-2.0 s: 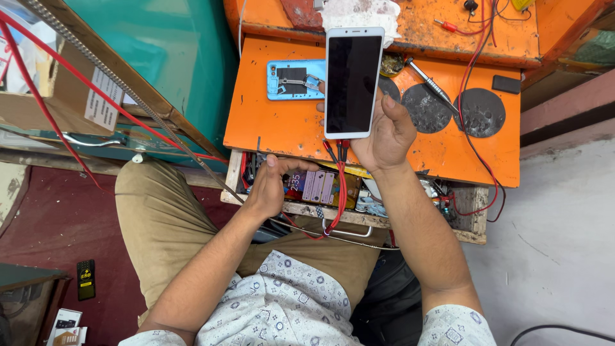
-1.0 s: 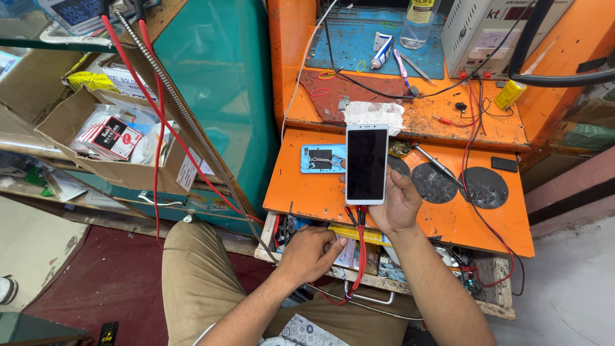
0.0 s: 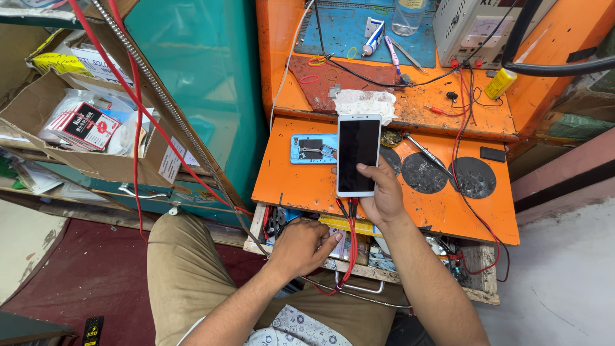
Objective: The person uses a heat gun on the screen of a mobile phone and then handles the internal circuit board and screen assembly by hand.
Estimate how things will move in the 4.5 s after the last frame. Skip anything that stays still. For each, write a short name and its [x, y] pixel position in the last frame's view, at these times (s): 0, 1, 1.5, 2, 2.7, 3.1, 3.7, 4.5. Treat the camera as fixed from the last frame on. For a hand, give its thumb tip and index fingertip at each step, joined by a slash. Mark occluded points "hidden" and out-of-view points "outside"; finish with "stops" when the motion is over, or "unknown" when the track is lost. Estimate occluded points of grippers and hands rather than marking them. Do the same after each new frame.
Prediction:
right hand: [359, 168]/[353, 149] [367, 165]/[350, 148] [368, 166]/[351, 148] [368, 166]/[352, 147] stops

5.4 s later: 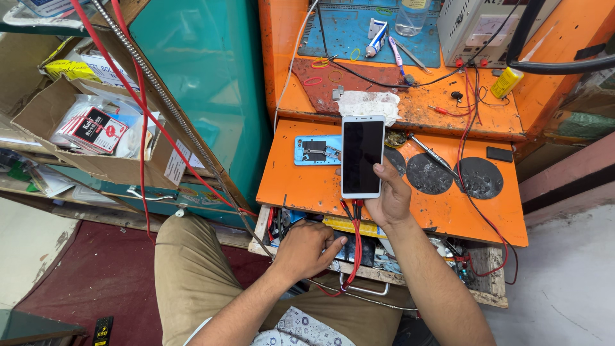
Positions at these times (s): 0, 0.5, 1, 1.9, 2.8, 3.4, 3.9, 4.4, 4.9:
white phone screen assembly: [362, 158] [364, 158] [357, 162] [354, 163] [354, 163] [352, 164] [351, 164] [350, 166] [349, 174]
left hand: [344, 242]/[323, 252] [317, 206]/[312, 204] [339, 145]/[352, 147] [335, 147]/[349, 152] [334, 147]/[348, 154] [333, 148]/[344, 146] [332, 149]/[340, 148] [329, 150]/[337, 143] [313, 149]/[343, 145]
right hand: [378, 166]/[356, 147] [381, 166]/[357, 147] [383, 159]/[357, 152] [381, 160]/[356, 155] [381, 160]/[356, 155] [376, 152]/[352, 152] [374, 153]/[353, 155] [374, 154]/[350, 158] [369, 160]/[347, 164]

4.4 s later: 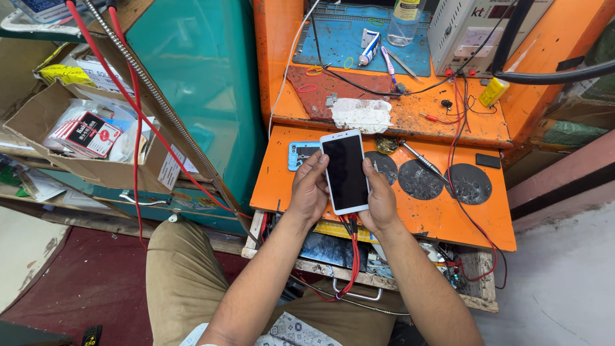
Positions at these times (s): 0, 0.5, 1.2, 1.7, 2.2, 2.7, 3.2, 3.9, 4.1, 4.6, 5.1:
white phone screen assembly: [345, 172] [344, 179] [339, 184] [350, 188] [365, 197] [362, 201] [359, 200] stops
green phone circuit board: hidden hidden hidden [340, 181] [354, 199] [351, 205] [347, 203] stops
left hand: [324, 156]/[333, 150] [309, 155]/[338, 152] [306, 160]/[326, 142] [343, 199]/[333, 165] [353, 224]/[347, 185] [335, 208]/[339, 199] [331, 203]/[342, 193] [329, 198]/[339, 194] stops
right hand: [368, 161]/[345, 164] [363, 166]/[342, 170] [326, 212]/[339, 164] [357, 223]/[346, 166] [376, 237]/[356, 179] [373, 237]/[346, 179] [372, 234]/[343, 178] stops

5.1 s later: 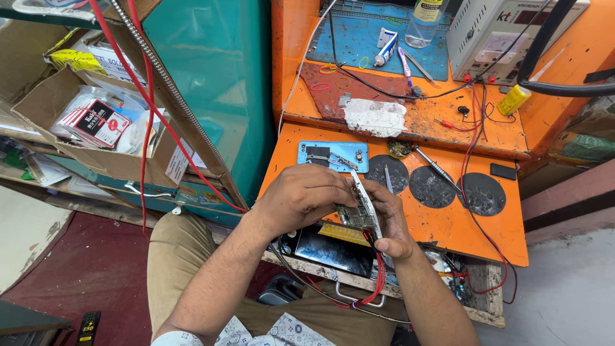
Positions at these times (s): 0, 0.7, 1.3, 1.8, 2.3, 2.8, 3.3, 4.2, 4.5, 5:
white phone screen assembly: [367, 208] [367, 208] [372, 183] [361, 188] [349, 200] [343, 205] [343, 206] [342, 207] stops
green phone circuit board: [355, 212] [354, 213] [359, 173] [341, 165] [331, 171] [325, 178] stops
left hand: [338, 204]/[349, 201] [338, 203]/[349, 201] [324, 187]/[321, 152] [312, 185]/[326, 180] [332, 173]/[339, 183] [335, 185]/[335, 191] stops
right hand: [379, 243]/[352, 185] [378, 243]/[351, 185] [369, 219]/[377, 163] [344, 215]/[370, 162] [333, 225]/[358, 170] [330, 227]/[351, 177] [330, 227]/[349, 177] [330, 228]/[349, 176] [328, 229]/[344, 177] [327, 230]/[343, 178]

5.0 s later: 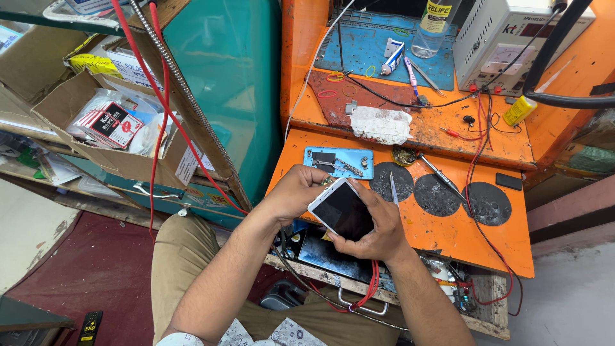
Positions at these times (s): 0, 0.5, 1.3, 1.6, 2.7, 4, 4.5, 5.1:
white phone screen assembly: [343, 211] [345, 210] [358, 219] [370, 258] [387, 284] stops
green phone circuit board: [328, 181] [330, 179] [336, 202] [358, 250] [372, 273] stops
left hand: [339, 187]/[342, 191] [337, 183]/[343, 185] [298, 193]/[330, 195] [329, 249]/[333, 245] [338, 247]/[339, 248] [340, 249]/[339, 252] stops
right hand: [332, 233]/[349, 182] [334, 231]/[353, 179] [340, 240]/[375, 192] [351, 275]/[388, 226] [372, 254]/[391, 238] [351, 285]/[394, 237] stops

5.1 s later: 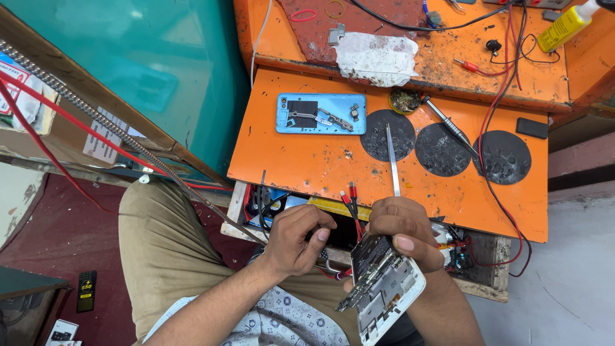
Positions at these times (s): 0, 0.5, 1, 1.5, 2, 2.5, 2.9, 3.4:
white phone screen assembly: [386, 292] [382, 291] [357, 192] [340, 168] [332, 164] stops
green phone circuit board: [367, 281] [363, 279] [334, 167] hidden hidden hidden hidden hidden
left hand: [328, 230]/[329, 228] [326, 232]/[327, 228] [297, 184]/[336, 167] [327, 141]/[337, 143] [317, 137]/[330, 135] stops
right hand: [339, 284]/[385, 237] [343, 277]/[388, 238] [334, 218]/[386, 158] [322, 195]/[350, 132] [320, 192]/[342, 129] stops

